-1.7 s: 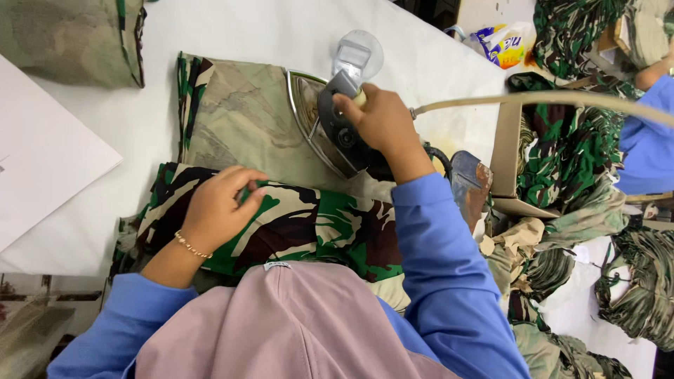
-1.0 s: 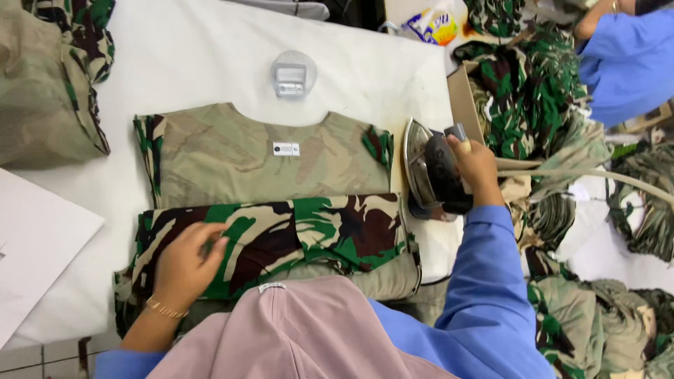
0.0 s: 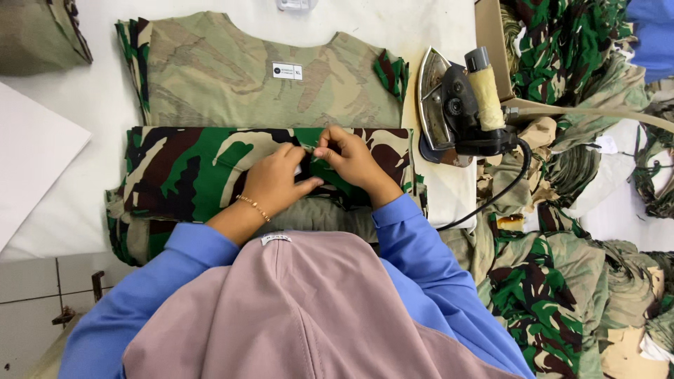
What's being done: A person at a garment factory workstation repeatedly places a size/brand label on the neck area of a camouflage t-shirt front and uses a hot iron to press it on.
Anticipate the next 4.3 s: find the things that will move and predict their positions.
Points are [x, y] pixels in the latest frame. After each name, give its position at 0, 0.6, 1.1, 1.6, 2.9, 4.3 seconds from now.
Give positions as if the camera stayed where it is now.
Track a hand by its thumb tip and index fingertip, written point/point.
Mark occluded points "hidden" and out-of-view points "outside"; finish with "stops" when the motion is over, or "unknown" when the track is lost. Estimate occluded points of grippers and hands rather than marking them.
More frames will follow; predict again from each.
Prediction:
small camouflage fabric piece: [360, 160] [393, 151] [515, 234] [601, 231] hidden hidden
camouflage t-shirt panel: [247, 166] [247, 166] [247, 166] [247, 166] [269, 168] [270, 118]
left hand: [316, 183]/[304, 160] [294, 145]/[291, 133] [298, 142]/[290, 133] [295, 148]/[290, 134] [313, 177]/[307, 177] [149, 119]/[149, 110]
right hand: [313, 151]/[321, 149] [417, 108]/[420, 96] [617, 244]/[606, 241] outside [331, 189]/[336, 177] [397, 119]/[395, 119]

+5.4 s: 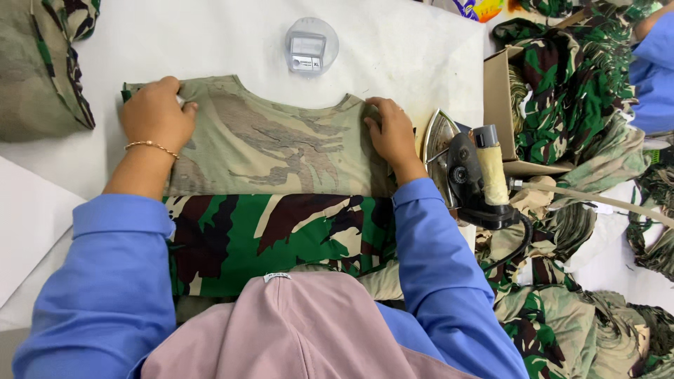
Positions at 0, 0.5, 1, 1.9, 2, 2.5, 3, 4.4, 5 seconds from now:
white XL label: hidden hidden hidden hidden hidden hidden hidden [267, 237] [296, 142]
small stack of white labels: hidden [279, 119] [282, 107] hidden hidden hidden hidden [266, 236] [271, 140]
left hand: [192, 108]/[177, 101] [280, 125]/[278, 120] [280, 117]/[280, 112] [250, 131]/[261, 120] [258, 149]/[269, 131] [257, 149]/[269, 131] [275, 163]/[283, 153] [260, 198]/[296, 197] [284, 152]/[282, 125]
right hand: [367, 118]/[369, 102] [316, 129]/[319, 122] [315, 110]/[315, 111] [290, 176]/[279, 161] [325, 163]/[311, 153] [368, 104]/[371, 105] [344, 158]/[354, 144] [274, 242]/[277, 244] [311, 136]/[312, 130]

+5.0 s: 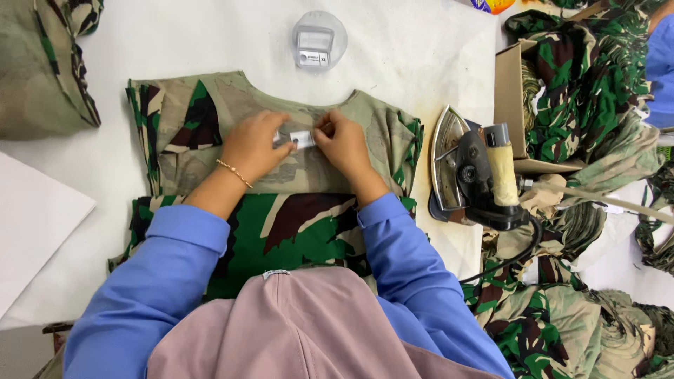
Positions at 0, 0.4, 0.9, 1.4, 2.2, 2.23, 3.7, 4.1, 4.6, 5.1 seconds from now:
steam iron: [475, 171] [475, 171] [475, 171] [475, 171] [459, 175] [455, 172] [474, 167] stops
camouflage t-shirt panel: [290, 232] [290, 232] [290, 232] [290, 232] [290, 232] [290, 232] [277, 234] [282, 240] [309, 188] [298, 150]
small stack of white labels: [277, 137] [276, 141] [278, 142] [278, 143] [138, 217] [138, 222] [291, 277] [303, 264] [193, 193] [222, 134]
left hand: [290, 149]/[288, 121] [290, 148]/[288, 123] [289, 145]/[289, 123] [289, 147]/[290, 124] [162, 202]/[155, 183] [162, 206]/[157, 188] [306, 276]/[307, 261] [321, 272]/[309, 250] [197, 201]/[197, 181] [239, 140]/[220, 126]
right hand: [317, 132]/[319, 127] [309, 144]/[315, 123] [308, 144]/[314, 125] [310, 146]/[315, 127] [470, 152]/[481, 144] [463, 146]/[473, 139] [360, 235]/[361, 218] [363, 240]/[359, 243] [425, 177]/[423, 177] [357, 134]/[373, 121]

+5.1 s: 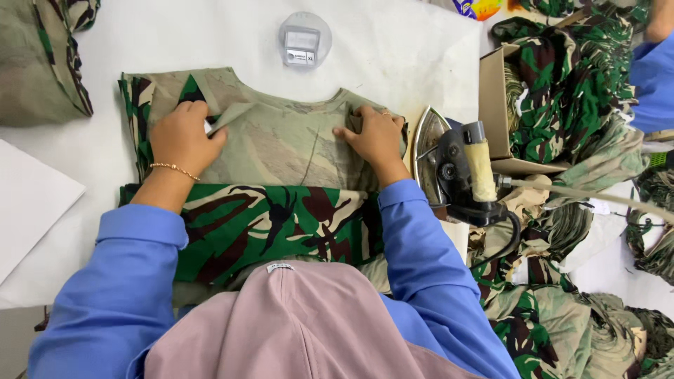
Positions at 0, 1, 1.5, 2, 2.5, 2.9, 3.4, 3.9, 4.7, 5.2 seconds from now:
camouflage t-shirt panel: [282, 145] [263, 140] [271, 144] stops
white XL label: hidden hidden hidden hidden hidden [285, 243] [282, 238] [295, 151] [287, 124] [289, 126]
small stack of white labels: [207, 127] [220, 95] [231, 128] [244, 167] [260, 214] [281, 244] [279, 240] [245, 159] [265, 130] [264, 132]
left hand: [224, 134]/[206, 120] [225, 103]/[222, 93] [260, 145]/[267, 127] [238, 160]/[235, 147] [259, 199]/[295, 178] [277, 210]/[310, 194] [274, 199]/[312, 193] [267, 164]/[263, 155] [273, 137]/[272, 116] [273, 139]/[273, 117]
right hand: [340, 130]/[356, 118] [276, 150]/[266, 120] [285, 167]/[271, 138] [313, 139]/[310, 121] [295, 211]/[294, 198] [288, 245]/[292, 232] [291, 240]/[291, 238] [305, 153]/[308, 146] [295, 133]/[300, 115] [297, 137]/[301, 117]

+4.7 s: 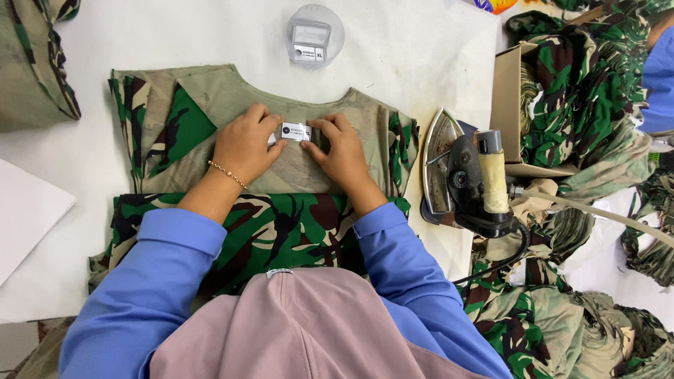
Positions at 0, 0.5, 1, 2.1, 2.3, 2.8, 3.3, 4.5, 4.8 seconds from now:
steam iron: [465, 174] [465, 174] [464, 176] [388, 160] [459, 178] [471, 178] stops
camouflage t-shirt panel: [279, 232] [279, 232] [279, 232] [279, 232] [279, 232] [279, 232] [270, 231] [276, 182] [282, 152]
small stack of white labels: [272, 138] [271, 140] [156, 177] [184, 250] [189, 263] [243, 265] [284, 266] [205, 160] [183, 83]
left hand: [280, 145]/[280, 122] [280, 147]/[280, 124] [181, 167]/[174, 148] [203, 236]/[205, 226] [211, 248]/[210, 244] [117, 144]/[109, 103] [296, 266]/[295, 254] [220, 165]/[201, 154] [202, 86]/[192, 78]
right hand: [304, 142]/[309, 123] [306, 146]/[311, 125] [478, 151]/[485, 157] [369, 132]/[399, 127] [457, 134]/[478, 140] [447, 175]/[457, 162] [324, 243]/[330, 245] [351, 163]/[355, 158] [371, 106]/[379, 104]

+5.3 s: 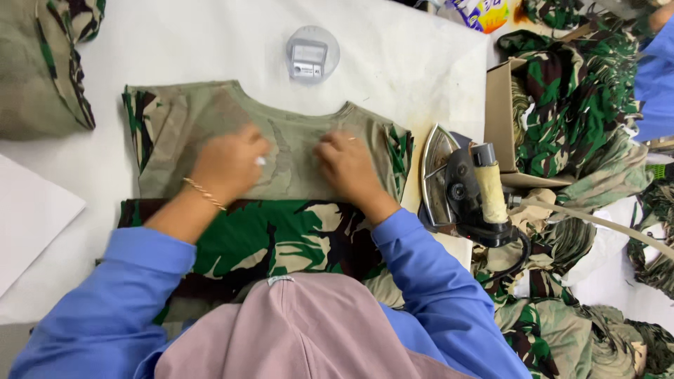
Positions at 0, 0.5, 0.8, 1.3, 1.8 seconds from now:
small stack of white labels: [260, 161] [275, 131] [277, 118] [267, 137] [258, 156]
left hand: [255, 160]/[260, 156] [273, 135]/[275, 130] [270, 124]/[275, 116] [227, 128]/[242, 117] [251, 153]/[270, 135]
right hand: [321, 159]/[317, 152] [311, 141]/[316, 135] [316, 125]/[313, 123] [293, 159]/[288, 125] [330, 177]/[326, 141]

